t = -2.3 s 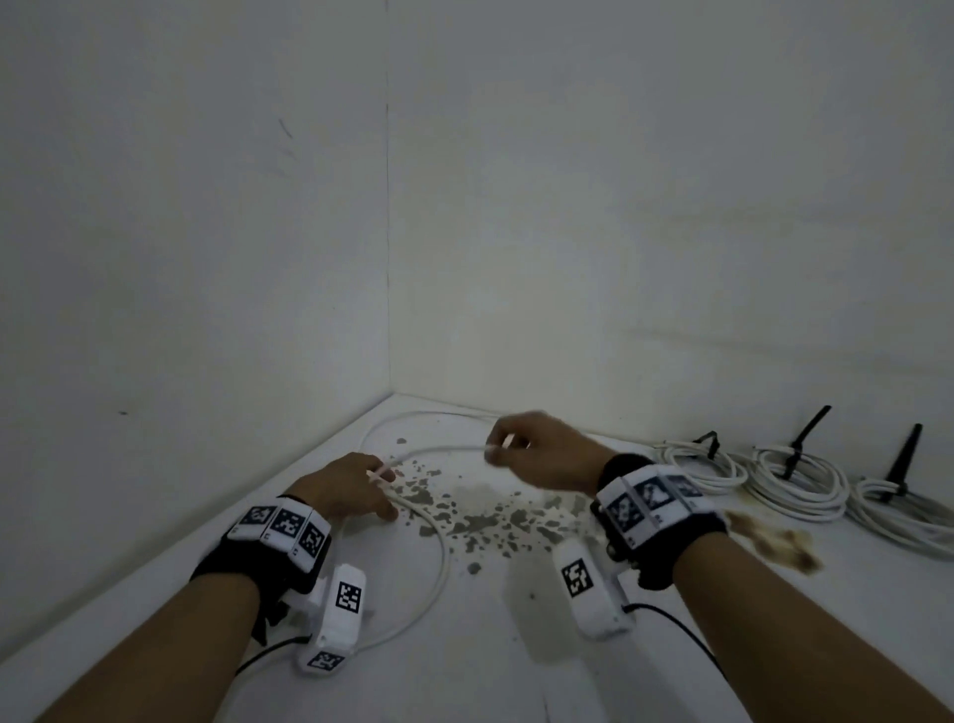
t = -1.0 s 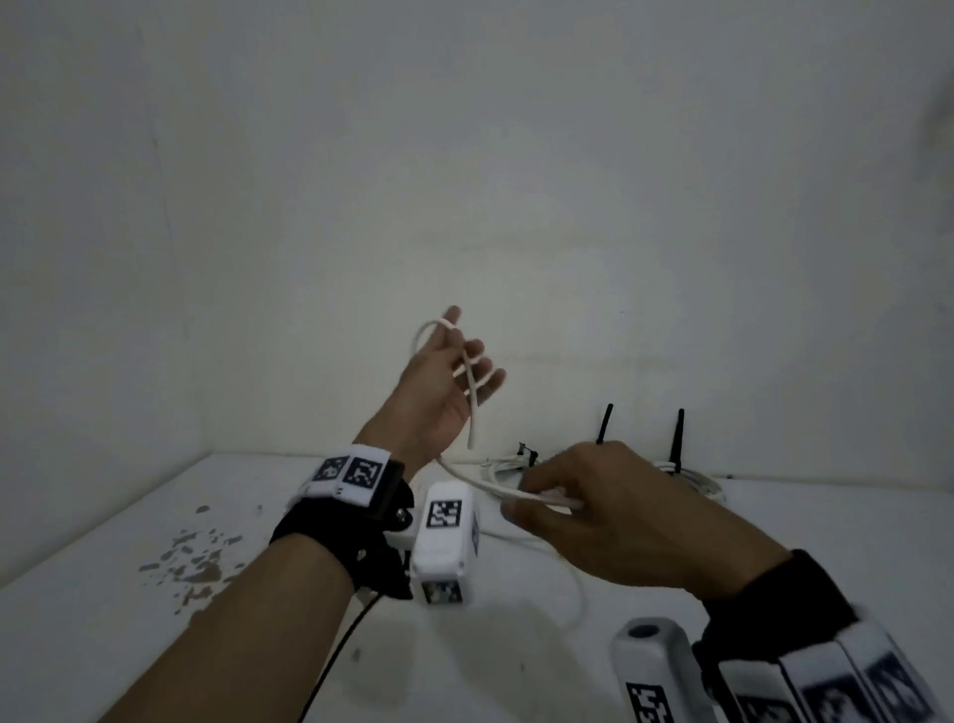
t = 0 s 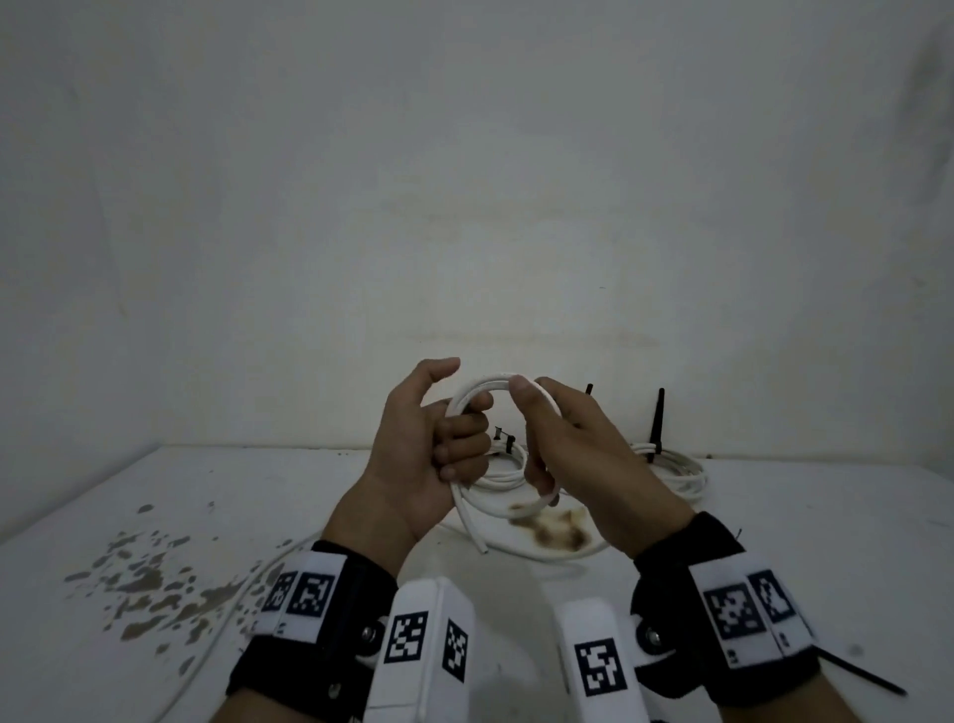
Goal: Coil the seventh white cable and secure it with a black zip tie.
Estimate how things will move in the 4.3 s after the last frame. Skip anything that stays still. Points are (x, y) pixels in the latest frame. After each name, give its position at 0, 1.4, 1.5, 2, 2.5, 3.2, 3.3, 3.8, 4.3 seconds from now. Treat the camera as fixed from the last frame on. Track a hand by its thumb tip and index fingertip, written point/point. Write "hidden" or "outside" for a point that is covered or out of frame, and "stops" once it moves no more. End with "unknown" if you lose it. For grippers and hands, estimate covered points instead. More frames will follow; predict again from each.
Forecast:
white cable: (499, 447) (491, 438) (476, 419) (447, 401) (450, 394) (419, 406) (422, 409) (477, 440) (505, 459)
left hand: (463, 370)/(483, 408) (448, 372)/(448, 394) (429, 368)/(428, 386) (395, 366)/(413, 364) (400, 368)/(413, 359) (369, 379)/(363, 375) (375, 377)/(373, 376) (476, 397)/(495, 427) (470, 408)/(483, 426)
right hand: (518, 375)/(521, 427) (530, 386)/(528, 431) (535, 386)/(536, 441) (568, 370)/(581, 417) (587, 358)/(586, 370) (515, 469)/(534, 501) (496, 469)/(527, 501) (469, 460)/(481, 450) (510, 414)/(521, 410)

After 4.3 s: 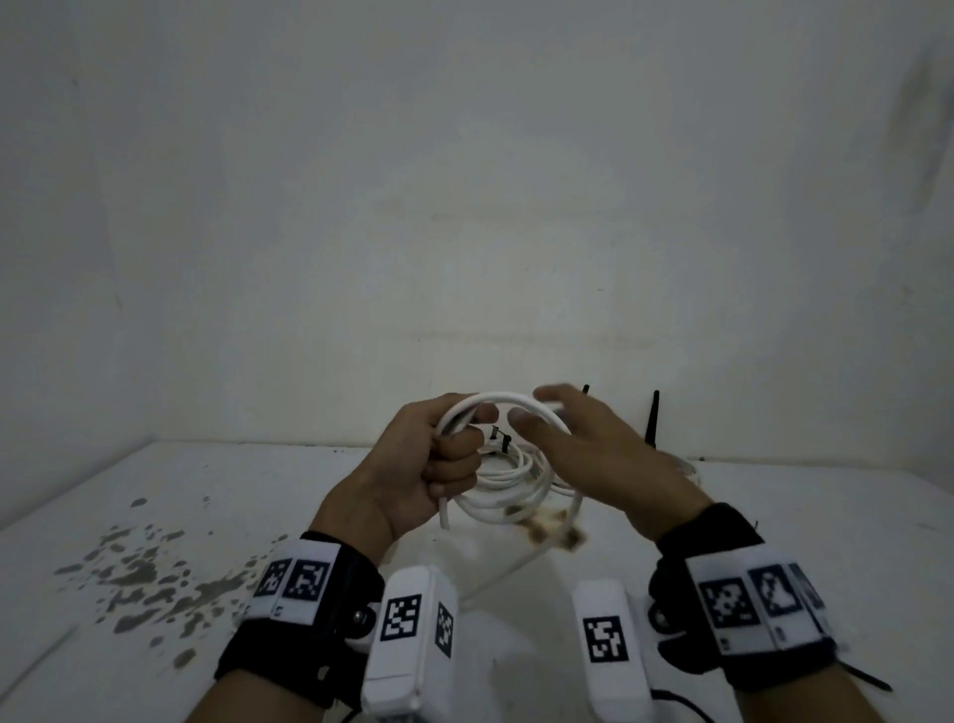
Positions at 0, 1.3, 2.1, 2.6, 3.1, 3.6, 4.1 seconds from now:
white cable: (504, 455) (440, 415) (412, 414) (475, 417) (461, 468) (415, 443) (455, 451)
left hand: (471, 404)/(483, 422) (378, 364)/(361, 405) (343, 376)/(362, 409) (450, 373)/(465, 425) (475, 410)/(464, 446) (398, 390)/(392, 425) (414, 374)/(403, 425)
right hand: (510, 410)/(521, 407) (528, 461)/(511, 488) (482, 471)/(502, 500) (469, 494)/(459, 476) (520, 533)/(511, 483) (530, 434)/(588, 463) (602, 350)/(586, 402)

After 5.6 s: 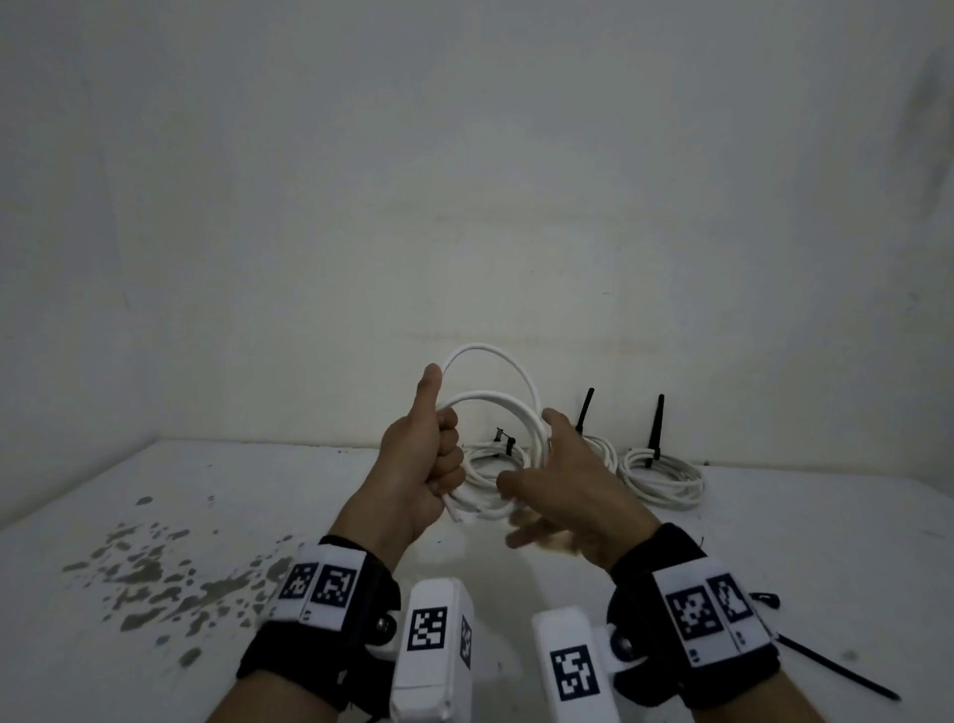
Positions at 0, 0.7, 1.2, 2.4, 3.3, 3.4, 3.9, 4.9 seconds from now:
white cable: (495, 440) (385, 446) (413, 422) (507, 409) (501, 505) (500, 511) (498, 495) (490, 497)
left hand: (438, 364)/(440, 422) (324, 414)/(323, 449) (339, 383)/(365, 405) (477, 380)/(471, 400) (516, 391)/(482, 459) (528, 411)/(492, 461) (512, 408)/(518, 453) (497, 405)/(473, 461)
right hand: (498, 486)/(522, 429) (535, 426)/(509, 448) (471, 480)/(484, 505) (441, 465)/(449, 488) (496, 445)/(498, 459) (496, 442)/(501, 457) (492, 429)/(485, 432) (572, 396)/(565, 400)

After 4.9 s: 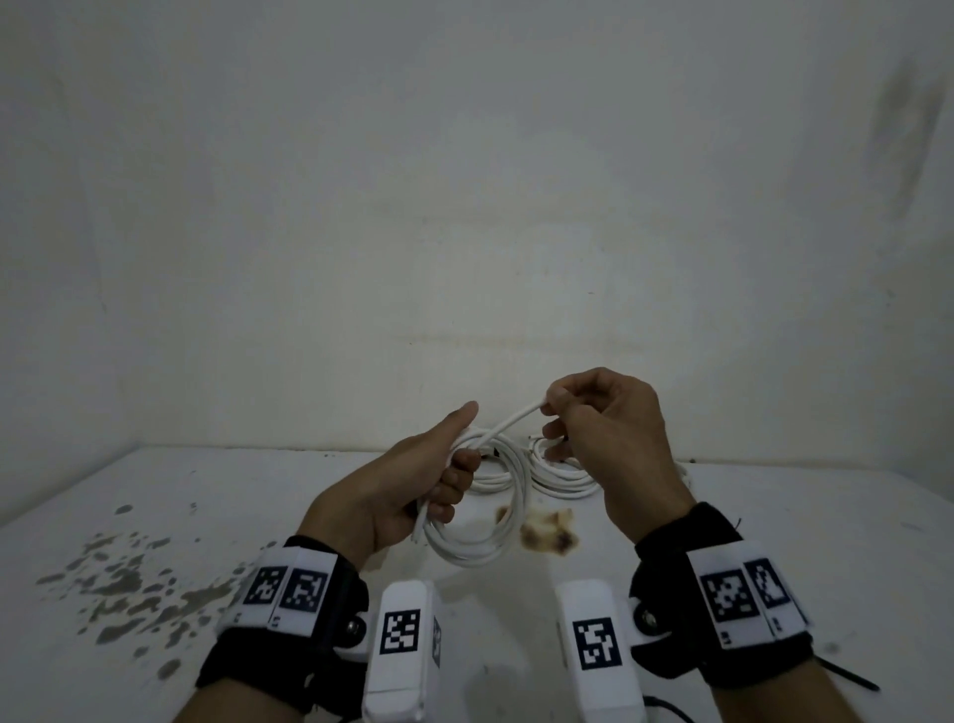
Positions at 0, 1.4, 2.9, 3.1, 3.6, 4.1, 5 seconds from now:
white cable: (475, 498) (485, 469) (561, 512) (589, 525) (651, 539) (615, 527) (587, 513)
black zip tie: (793, 641) (793, 641) (793, 641) (793, 641) (877, 650) (785, 526) (620, 459)
left hand: (481, 406)/(458, 462) (457, 377)/(457, 436) (534, 418)/(564, 477) (564, 435)/(590, 489) (625, 449)/(637, 502) (588, 445)/(603, 493) (581, 426)/(589, 450)
right hand: (556, 396)/(549, 399) (531, 376)/(542, 437) (637, 449)/(644, 505) (692, 555)/(752, 584) (729, 564)/(751, 579) (691, 463)/(702, 475) (582, 488)/(582, 477)

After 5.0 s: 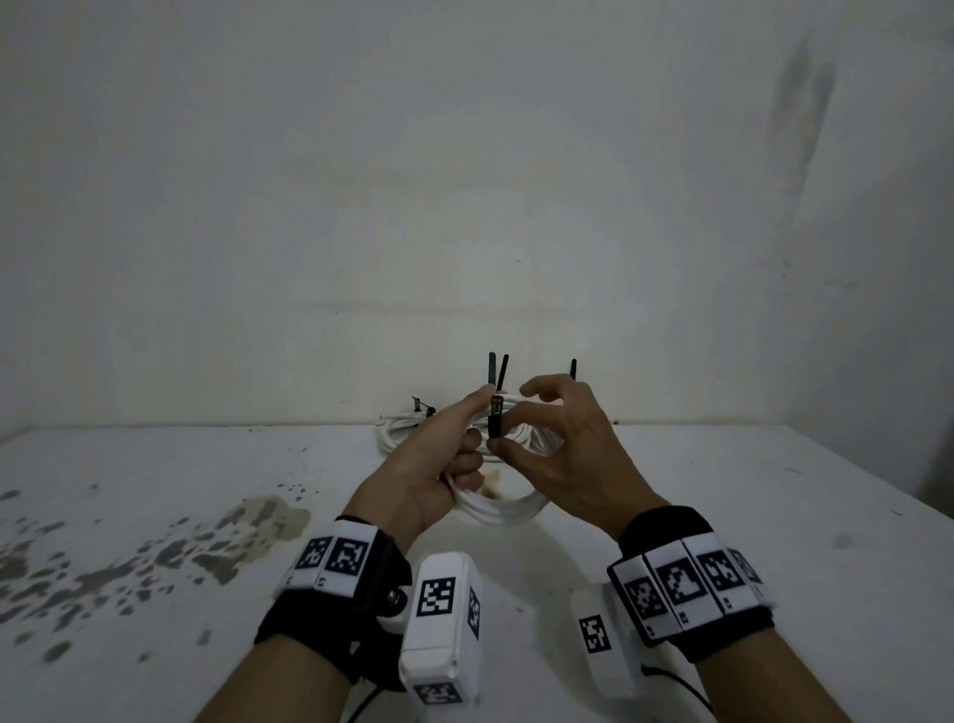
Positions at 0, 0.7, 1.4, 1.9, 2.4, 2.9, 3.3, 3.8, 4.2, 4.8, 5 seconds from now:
white cable: (499, 470) (483, 465) (467, 473) (455, 474) (442, 480) (475, 470) (477, 455) (473, 452) (490, 469) (422, 447) (416, 462)
black zip tie: (495, 405) (497, 399) (508, 416) (497, 424) (491, 436) (505, 411) (496, 386) (490, 385) (529, 391) (417, 380) (421, 398)
left hand: (495, 387)/(502, 410) (492, 396)/(499, 412) (512, 409)/(515, 424) (499, 414)/(492, 431) (495, 428)/(492, 450) (505, 397)/(510, 418) (477, 382)/(493, 400) (467, 380)/(481, 397) (490, 401)/(507, 403) (388, 375)/(378, 410) (392, 402)/(391, 435)
right hand: (494, 447)/(495, 436) (517, 389)/(515, 369) (528, 391)/(511, 377) (518, 390)/(507, 374) (509, 412)/(495, 408) (520, 384)/(520, 392) (530, 358)/(533, 376) (529, 351)/(531, 372) (586, 333)/(579, 356) (451, 424)/(458, 408) (463, 461)/(457, 440)

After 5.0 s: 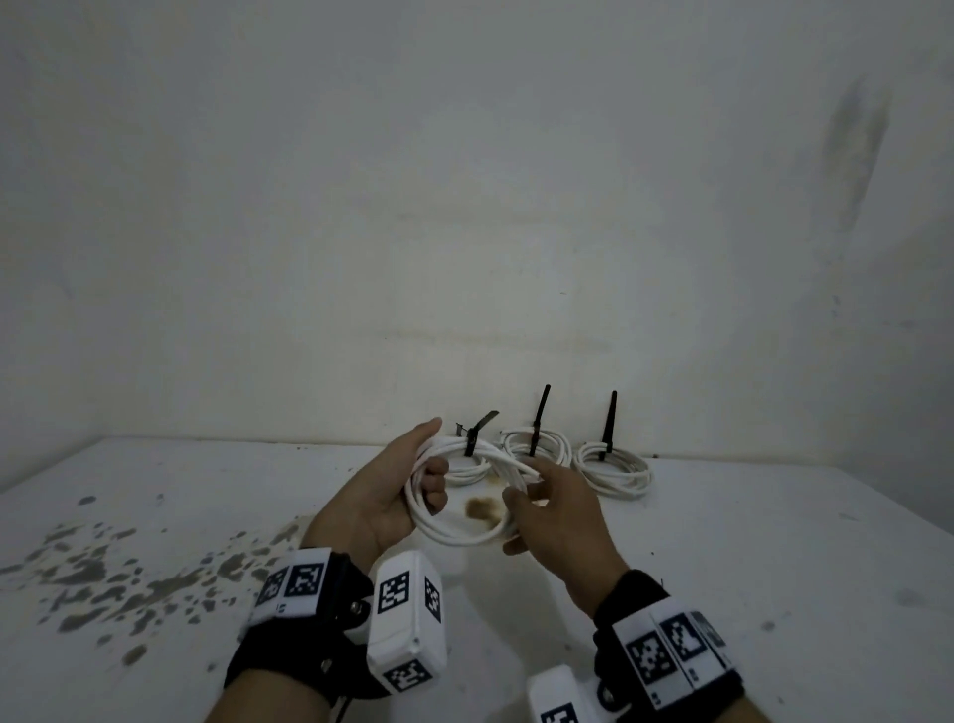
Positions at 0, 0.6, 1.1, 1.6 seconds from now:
white cable: (465, 490) (453, 455) stops
black zip tie: (475, 429) (456, 415) stops
left hand: (443, 430)/(443, 462) (413, 455)/(431, 450) (418, 455)/(423, 460) (409, 444)/(412, 457)
right hand: (511, 492)/(505, 470) (483, 466)/(480, 461) (482, 458)/(482, 458) (488, 457)/(494, 457)

